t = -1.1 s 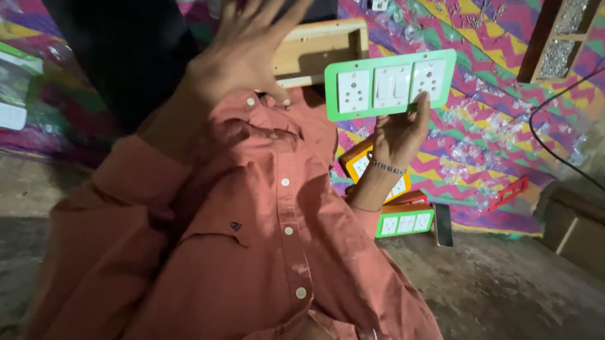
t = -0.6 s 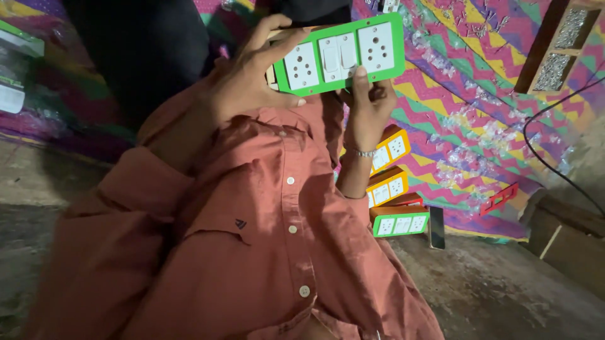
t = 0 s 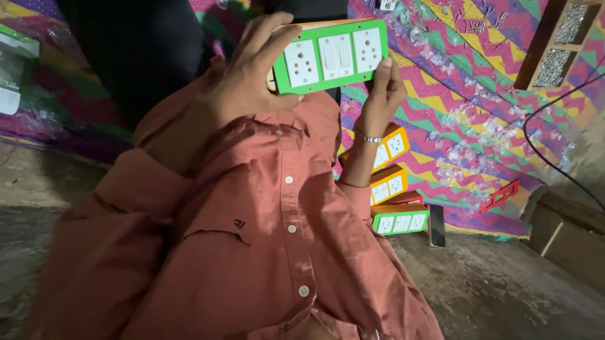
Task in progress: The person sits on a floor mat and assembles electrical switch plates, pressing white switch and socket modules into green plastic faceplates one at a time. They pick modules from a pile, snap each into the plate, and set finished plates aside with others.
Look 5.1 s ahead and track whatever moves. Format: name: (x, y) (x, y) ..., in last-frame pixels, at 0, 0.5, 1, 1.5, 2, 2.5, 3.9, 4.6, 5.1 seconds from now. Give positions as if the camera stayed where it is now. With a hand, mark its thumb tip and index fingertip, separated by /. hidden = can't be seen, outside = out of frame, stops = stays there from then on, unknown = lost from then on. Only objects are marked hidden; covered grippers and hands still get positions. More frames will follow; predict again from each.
green faceplate with white switches and sockets: (332, 57) (316, 55) (321, 54) (323, 53) (321, 57) (328, 56) (376, 201) (359, 196) (365, 195)
open wooden switch box with orange sides: (321, 49) (321, 48) hidden hidden hidden hidden (351, 195) (348, 187) hidden
left hand: (297, 97)/(297, 28) (305, 95)/(287, 20) (296, 92)/(287, 22) (293, 90)/(288, 25) (290, 92)/(286, 28) (292, 93)/(285, 35) (225, 34)/outside (248, 5)/outside unknown
right hand: (389, 63)/(374, 63) (378, 62)/(378, 42) (382, 59)/(375, 43) (383, 58)/(390, 30) (393, 57)/(382, 23) (424, 62)/(377, 20) (370, 171)/(362, 160) (349, 188)/(346, 174) (356, 68)/(367, 50)

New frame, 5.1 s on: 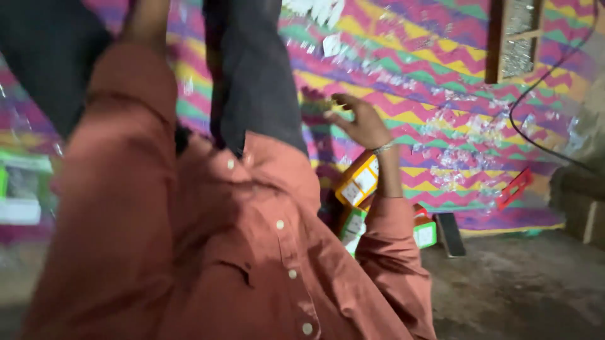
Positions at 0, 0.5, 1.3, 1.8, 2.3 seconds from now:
wooden box with empty blue faceplate: hidden hidden (171, 69) (175, 122) (43, 23)
right hand: (327, 116)/(334, 96) (313, 117)/(313, 109) (175, 73)/(152, 38) (178, 94)/(162, 96) outside

